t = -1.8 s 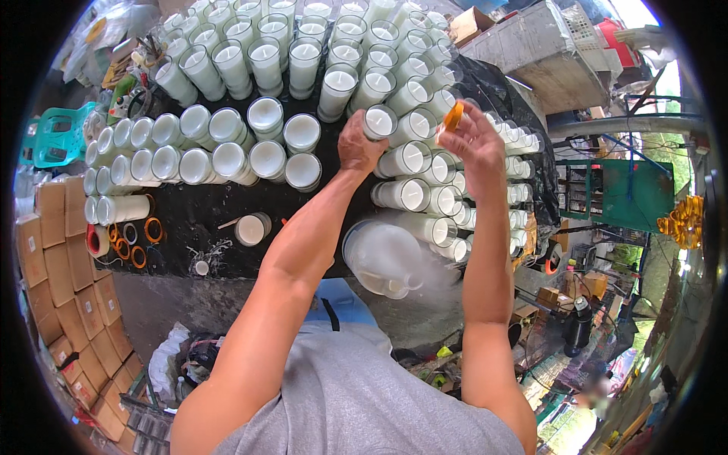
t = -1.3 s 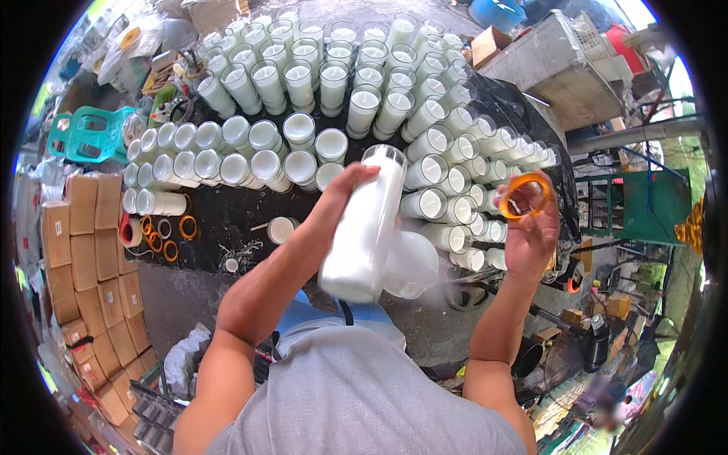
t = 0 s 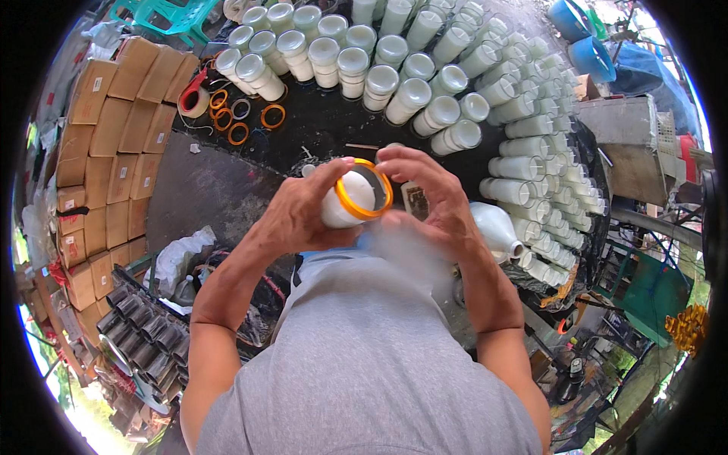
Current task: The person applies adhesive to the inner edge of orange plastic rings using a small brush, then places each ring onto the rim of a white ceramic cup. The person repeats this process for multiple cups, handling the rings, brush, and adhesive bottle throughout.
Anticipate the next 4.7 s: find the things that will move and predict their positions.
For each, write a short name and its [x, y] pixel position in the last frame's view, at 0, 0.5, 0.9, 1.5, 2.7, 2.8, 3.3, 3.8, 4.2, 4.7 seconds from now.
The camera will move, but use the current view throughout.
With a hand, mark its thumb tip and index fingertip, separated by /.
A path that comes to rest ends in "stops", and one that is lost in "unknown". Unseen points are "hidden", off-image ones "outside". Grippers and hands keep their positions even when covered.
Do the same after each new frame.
white candle in glass jar: [348, 198] [282, 203] [273, 206] [271, 195] [310, 139] [318, 127] [289, 88] [286, 84] stops
orange plastic ring: [364, 189] [293, 193] [284, 196] [284, 188] [292, 109] [299, 110] hidden hidden hidden hidden
left hand: [352, 228]/[353, 159] [295, 223]/[285, 160] [283, 225]/[271, 165] [281, 218]/[265, 162] [307, 113]/[291, 115] [309, 105]/[311, 111] [289, 118]/[321, 120] [282, 117]/[309, 118] [290, 121]/[300, 120] [245, 197]/[245, 187]
right hand: [375, 233]/[377, 167] [289, 197]/[285, 185] [282, 202]/[278, 195] [396, 238]/[388, 215] [319, 183]/[343, 152] [322, 157]/[348, 130] [292, 89]/[324, 71] [282, 79]/[325, 70] [301, 99]/[329, 93] [379, 243]/[388, 237]

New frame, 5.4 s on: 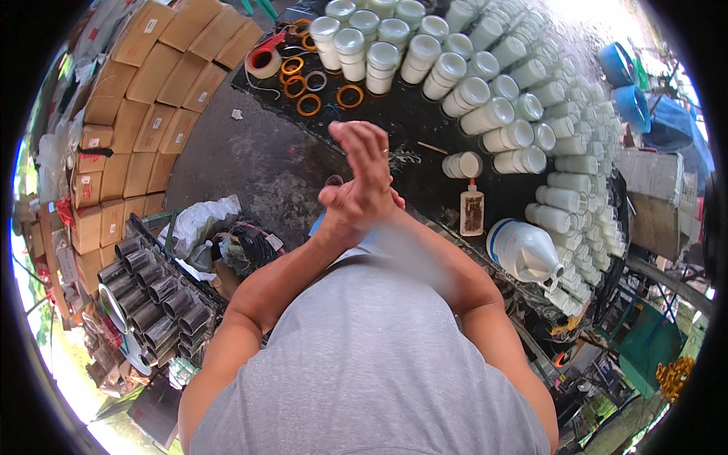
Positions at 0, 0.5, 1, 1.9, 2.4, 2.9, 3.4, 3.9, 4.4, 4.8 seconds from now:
orange plastic ring: [349, 97] [349, 97] [355, 98] [345, 124] stops
glue bottle with orange nozzle: [472, 210] [472, 210] [472, 210] [473, 213] [392, 210] [390, 217] [390, 216] [393, 202] stops
left hand: [360, 180]/[391, 179] [195, 132]/[208, 116] [288, 150]/[293, 147] [340, 145]/[343, 111] [391, 206]/[391, 211] [390, 206]/[391, 208] [390, 204]/[392, 207] [377, 190]/[384, 201] [371, 186]/[386, 173] [370, 173]/[379, 165]
right hand: [321, 200]/[334, 129] [342, 158]/[347, 141] [353, 112]/[355, 110] [459, 221]/[483, 218] [400, 211]/[394, 218] [393, 198]/[394, 207] [393, 199]/[395, 207] [396, 204]/[401, 193] [401, 209]/[399, 205] [398, 210]/[393, 200]

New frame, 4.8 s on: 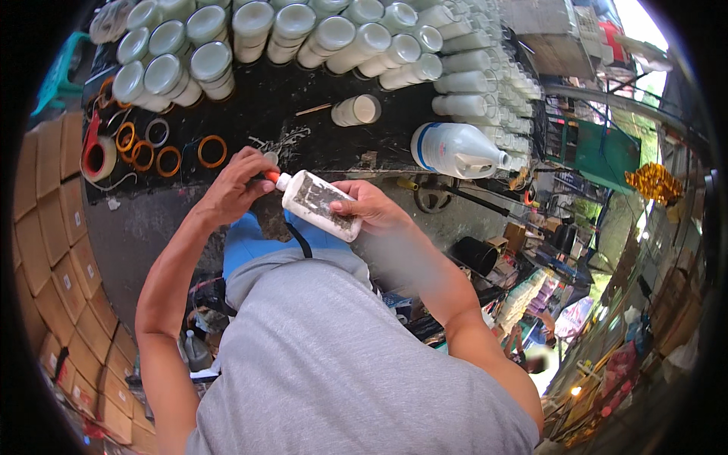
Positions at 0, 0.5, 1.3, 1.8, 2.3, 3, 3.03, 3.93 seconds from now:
glue bottle with orange nozzle: [321, 205] [337, 210] [331, 208] [323, 206] [317, 199] stops
left hand: [274, 190]/[277, 176] [275, 193]/[278, 183] [285, 179]/[284, 172] [284, 179]/[279, 179] [283, 161]/[274, 172] stops
right hand: [328, 208]/[313, 196] [331, 208]/[317, 203] [334, 217]/[330, 195] [326, 216]/[325, 193] stops

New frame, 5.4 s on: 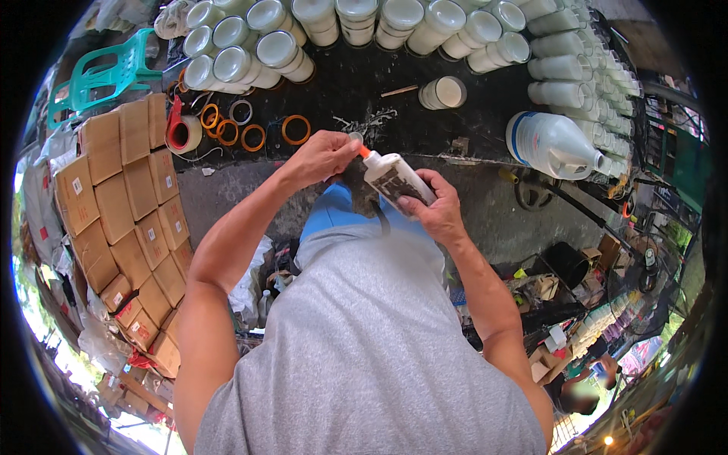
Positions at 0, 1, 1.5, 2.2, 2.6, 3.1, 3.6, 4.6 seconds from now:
glue bottle with orange nozzle: [399, 184] [385, 186] [387, 186] [387, 191] [385, 192] [387, 193] [374, 197] [366, 187]
left hand: [364, 151]/[360, 159] [382, 173]/[385, 172] [383, 173]/[384, 172] [381, 180]/[384, 178] [387, 192]/[390, 193] [386, 193]/[388, 188] [378, 202]/[380, 195] [377, 200]/[370, 178]
right hand: [400, 200]/[410, 178] [384, 171]/[381, 180] [386, 169]/[385, 175] [391, 182]/[386, 182] [383, 177]/[383, 185] [383, 178]/[387, 185] [364, 159]/[375, 168] [339, 162]/[345, 175]

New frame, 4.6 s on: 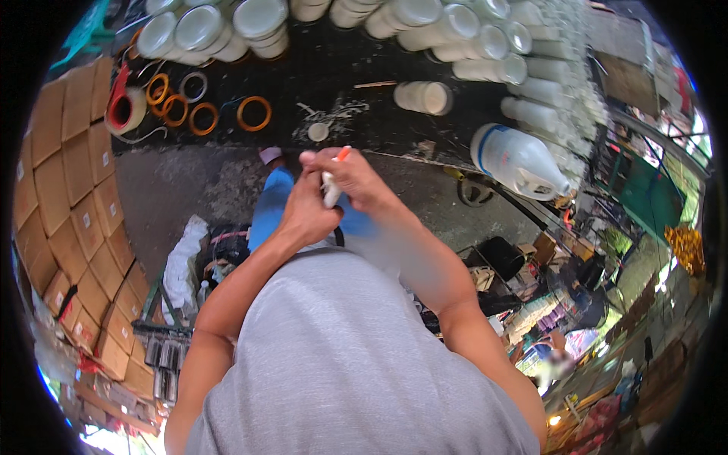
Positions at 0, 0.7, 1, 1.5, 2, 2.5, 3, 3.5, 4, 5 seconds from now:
glue bottle with orange nozzle: [331, 189] [350, 218] [377, 194] [437, 153] [457, 135] stops
white plastic gallon jug: [519, 163] [519, 163] [519, 163] [518, 162] [523, 189] [491, 184] [464, 190] [450, 193] [484, 197] [514, 161]
left hand: [339, 202]/[333, 177] [343, 230]/[356, 198] [381, 194]/[383, 178] [431, 156]/[432, 145] [469, 203]/[487, 157] [445, 207]/[459, 150] [420, 222]/[430, 163] [400, 229]/[412, 167] [261, 198]/[252, 172] [253, 189]/[238, 174]
right hand: [305, 159]/[308, 172] [330, 178]/[315, 181] [404, 166]/[401, 146] [522, 186]/[523, 187] [525, 215]/[538, 202] [500, 215]/[513, 199] [487, 220]/[497, 207] [474, 226]/[487, 211] [493, 180]/[498, 170] [397, 166]/[406, 154]

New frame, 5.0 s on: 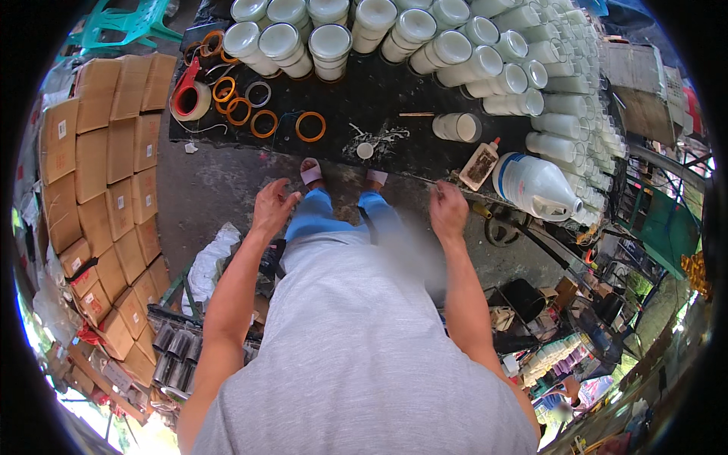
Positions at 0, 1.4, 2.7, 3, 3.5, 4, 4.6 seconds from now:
thin wooden applicator stick: [416, 114] [384, 154] [389, 152] [391, 149] [391, 154] [389, 160] [383, 165]
left hand: [298, 197]/[285, 181] [363, 166]/[361, 145] [358, 150]/[373, 136] [358, 147]/[372, 135] [364, 150]/[377, 138] [366, 154]/[379, 144] [358, 159]/[367, 145]
right hand: [430, 190]/[439, 180] [394, 171]/[396, 164] [393, 166]/[388, 155] [393, 158]/[393, 151] [391, 162]/[390, 156] [388, 172]/[389, 168] [385, 172]/[382, 168]

